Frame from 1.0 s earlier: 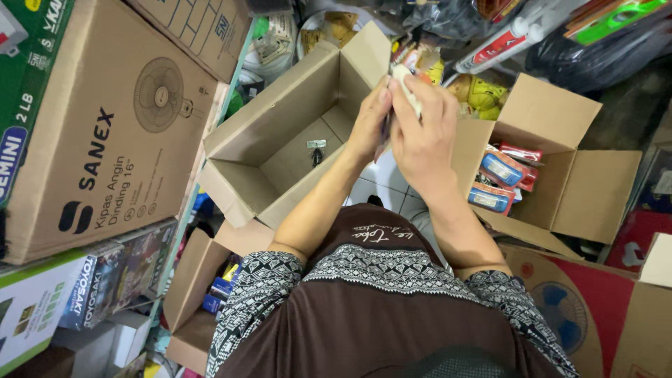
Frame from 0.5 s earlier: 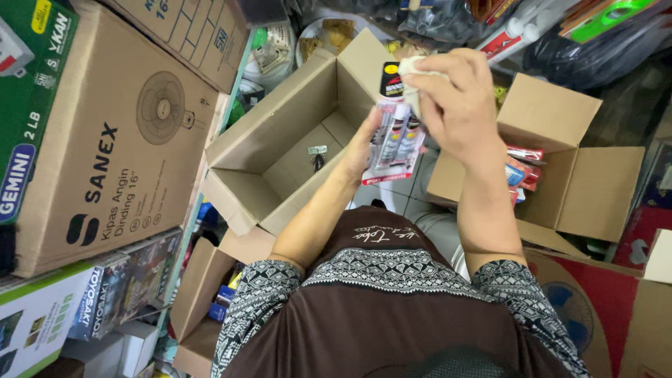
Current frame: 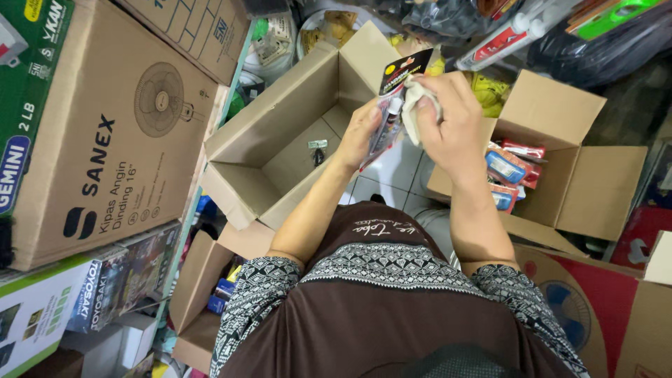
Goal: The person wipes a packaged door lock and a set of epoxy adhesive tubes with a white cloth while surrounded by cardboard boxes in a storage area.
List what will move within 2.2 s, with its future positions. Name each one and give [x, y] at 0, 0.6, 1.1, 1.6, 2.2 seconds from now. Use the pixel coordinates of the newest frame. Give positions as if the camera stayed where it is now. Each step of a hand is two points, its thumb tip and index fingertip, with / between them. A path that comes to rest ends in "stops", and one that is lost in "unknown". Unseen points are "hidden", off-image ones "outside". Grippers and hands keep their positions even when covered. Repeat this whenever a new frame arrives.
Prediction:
epoxy adhesive blister pack: [394, 109] [406, 97] [402, 91] [373, 85] [361, 81]
white cloth: [416, 108] [430, 117] [444, 106] [418, 139] [412, 155]
left hand: [377, 109]/[403, 95] [379, 133]/[408, 94] [375, 128]/[406, 92] [335, 89]/[389, 60] [315, 65]/[377, 45]
right hand: [424, 101]/[418, 84] [442, 102]/[438, 84] [450, 108]/[451, 83] [426, 134]/[423, 115] [413, 146]/[407, 128]

